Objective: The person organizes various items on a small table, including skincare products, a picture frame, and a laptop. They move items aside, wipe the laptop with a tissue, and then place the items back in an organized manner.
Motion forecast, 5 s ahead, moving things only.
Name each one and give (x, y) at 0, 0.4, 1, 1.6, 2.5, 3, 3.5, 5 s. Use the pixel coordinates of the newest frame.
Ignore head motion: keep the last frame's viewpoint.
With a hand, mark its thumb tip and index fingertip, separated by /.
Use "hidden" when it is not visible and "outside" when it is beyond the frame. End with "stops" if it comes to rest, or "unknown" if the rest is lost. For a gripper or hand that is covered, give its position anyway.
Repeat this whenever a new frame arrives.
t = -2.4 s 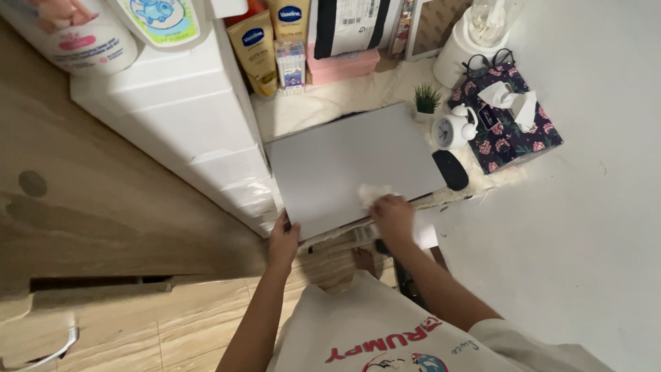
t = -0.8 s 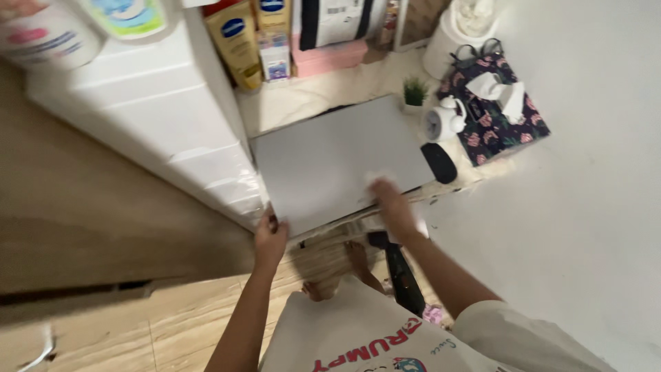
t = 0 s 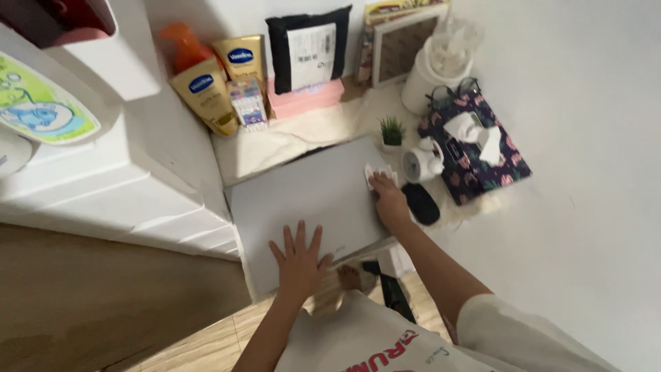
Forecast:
crumpled white tissue: (378, 175) (362, 143) (370, 150) (390, 183) (352, 132) hidden hidden (363, 124)
left hand: (331, 256)/(318, 227) (329, 257)/(315, 229) (331, 253)/(317, 225) (279, 229)/(265, 213) (311, 151)/(302, 137) (311, 125)/(308, 129) (305, 123)/(306, 124) (275, 171)/(271, 170)
right hand: (384, 194)/(371, 178) (358, 161)/(349, 147) (373, 173)/(361, 155) (399, 177)/(390, 170) (352, 122)/(353, 115) (350, 118)/(351, 114) (338, 137)/(329, 126) (360, 101)/(359, 105)

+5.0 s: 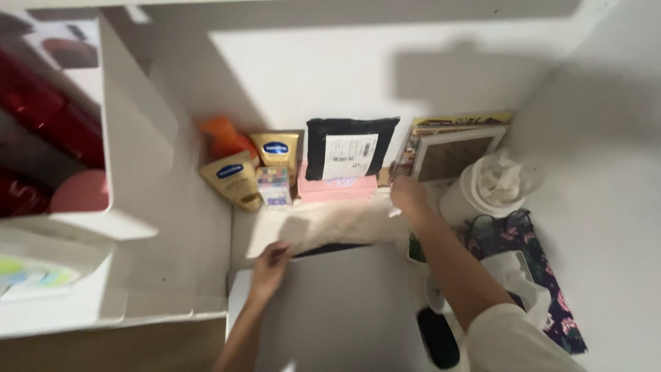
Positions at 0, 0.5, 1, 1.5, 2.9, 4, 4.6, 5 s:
silver laptop: (333, 315) (327, 312) (325, 305) (332, 349) (423, 272) (425, 300) (338, 315) (316, 283)
crumpled white tissue: (396, 211) (417, 318) (419, 313) (444, 342) outside outside (458, 357) (413, 294)
black laptop stand: (330, 249) (330, 249) (330, 249) (330, 249) (328, 293) (315, 259) hidden hidden
left hand: (289, 252)/(286, 246) (255, 309)/(228, 301) (251, 308)/(248, 309) (242, 355)/(246, 348) (285, 273)/(279, 276) (274, 237)/(266, 229) (253, 303)/(244, 288) (247, 299)/(235, 292)
right hand: (397, 187)/(394, 189) (414, 287)/(412, 276) (399, 294)/(411, 291) (415, 324)/(416, 306) (504, 359)/(501, 339) outside/(493, 350) (430, 320)/(414, 311) (393, 273)/(395, 263)

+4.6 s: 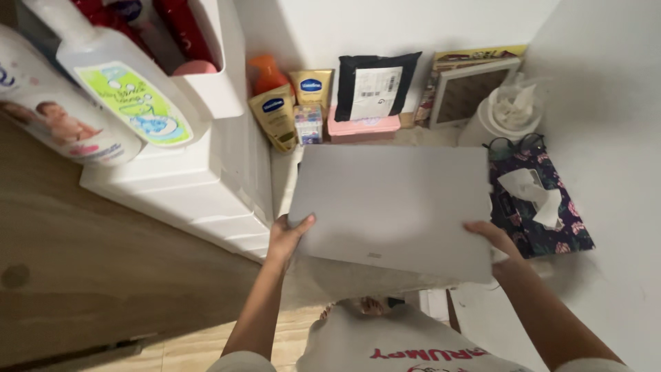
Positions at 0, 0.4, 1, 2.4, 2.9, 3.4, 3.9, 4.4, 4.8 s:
silver laptop: (393, 210) (368, 197) (357, 199) (360, 196) stops
crumpled white tissue: (498, 254) (450, 218) (434, 222) (434, 222) (434, 235) (417, 261) (425, 265) hidden hidden
small potted plant: (452, 170) (452, 170) (452, 170) (452, 170) (452, 170) (452, 170) (452, 170) (458, 178) (446, 185)
left hand: (314, 216)/(301, 213) (305, 220)/(291, 222) (306, 221)/(280, 225) (308, 220)/(284, 221) (299, 250)/(293, 248) (347, 275)/(332, 259) (367, 263)/(360, 247) (442, 193)/(463, 159) (437, 184)/(443, 177)
right hand: (470, 224)/(454, 226) (431, 198)/(431, 196) (423, 206)/(426, 206) (430, 206)/(426, 204) (448, 226)/(439, 220) (410, 246)/(404, 247) (418, 247)/(417, 246) (466, 215)/(492, 202) (460, 216)/(480, 205)

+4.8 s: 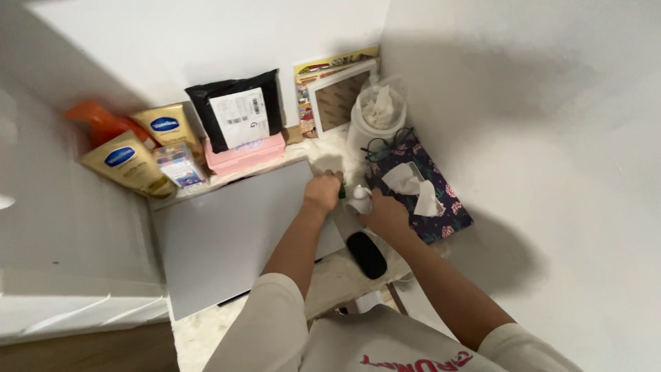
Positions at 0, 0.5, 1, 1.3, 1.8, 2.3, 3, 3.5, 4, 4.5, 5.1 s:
crumpled white tissue: hidden hidden hidden hidden hidden (406, 206) hidden hidden hidden (340, 196) (334, 180)
white alarm clock: (360, 199) (337, 143) (303, 128) (299, 131) (299, 125) stops
small potted plant: (340, 188) (330, 179) (262, 187) (254, 194) (303, 148) (341, 130) (329, 127) stops
black computer mouse: (366, 255) (366, 255) (366, 255) (366, 255) (366, 255) (366, 255) (366, 240) (365, 233) (341, 191) (345, 198) (345, 198)
left hand: (333, 188)/(337, 179) (338, 192)/(324, 168) (272, 198)/(250, 177) (262, 207)/(241, 185) (306, 162)/(298, 135) (341, 137)/(342, 116) (335, 205)/(335, 196) (290, 239)/(284, 235) (261, 256)/(250, 252) (279, 255)/(271, 248) (323, 181)/(334, 184)
right hand: (357, 218)/(374, 200) (346, 161)/(357, 136) (316, 135)/(308, 113) (311, 141)/(300, 117) (327, 152)/(330, 145) (387, 200)/(388, 193) (364, 261)/(381, 238) (359, 252)/(378, 240) (334, 207)/(356, 195) (345, 186)/(348, 174) (342, 185)/(340, 176)

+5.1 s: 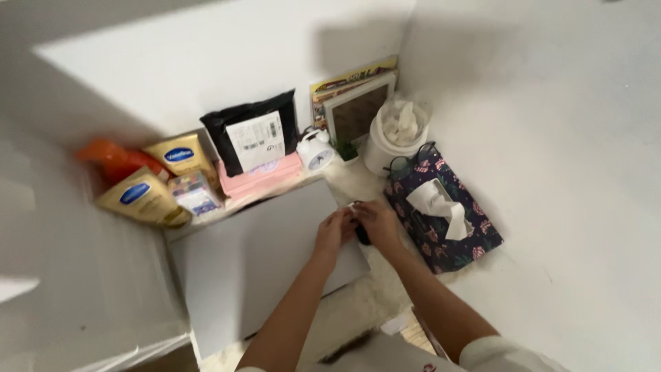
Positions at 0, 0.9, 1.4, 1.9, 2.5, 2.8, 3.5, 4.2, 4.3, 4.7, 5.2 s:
crumpled white tissue: (352, 209) (365, 195) (361, 192) (356, 188) (399, 258) (404, 260) (410, 269) (389, 263) (389, 260) (431, 240) (496, 280)
black-framed eyeglasses: (411, 161) (411, 161) (411, 161) (411, 161) (411, 161) (411, 161) (411, 161) (411, 161) (411, 161) (411, 161) (428, 156)
left hand: (341, 210)/(351, 212) (300, 238)/(302, 234) (293, 252)/(295, 248) (309, 236)/(310, 230) (356, 159)/(355, 141) (355, 168)/(353, 157) (348, 152)/(345, 142) (395, 261)/(394, 257) (383, 256)/(379, 249) (408, 232)/(411, 222) (414, 171)/(413, 173)
right hand: (360, 214)/(358, 204) (366, 194)/(363, 191) (368, 180)/(367, 182) (362, 193)/(357, 188) (403, 268)/(401, 259) (410, 271)/(410, 261) (417, 278)/(414, 272) (395, 269)/(392, 259) (389, 265)/(390, 252) (437, 238)/(437, 224) (503, 278)/(506, 267)

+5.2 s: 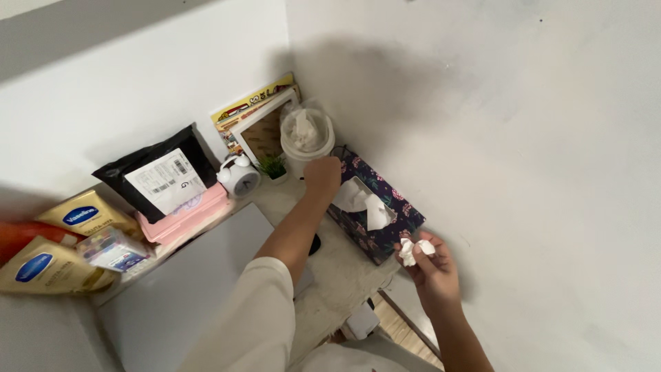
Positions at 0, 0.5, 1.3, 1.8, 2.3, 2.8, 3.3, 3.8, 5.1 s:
crumpled white tissue: (414, 251) (395, 259) (270, 267) (279, 276) hidden hidden hidden hidden (266, 246)
black-framed eyeglasses: (339, 155) (323, 147) (238, 262) (247, 281) (313, 261) (328, 247) (308, 218) (277, 196) (268, 204)
left hand: (331, 172)/(331, 174) (319, 170)/(316, 173) (240, 260)/(243, 256) (243, 278)/(256, 282) (303, 256)/(315, 263) (259, 280)/(275, 282) (247, 300)/(256, 298) (213, 361)/(216, 354) (264, 245)/(258, 237)
right hand: (419, 247)/(420, 236) (396, 246)/(388, 237) (244, 264)/(252, 255) (256, 276)/(260, 278) (310, 264)/(316, 259) (329, 247)/(339, 251) (308, 218)/(313, 216) (280, 198)/(283, 194) (268, 259)/(255, 238)

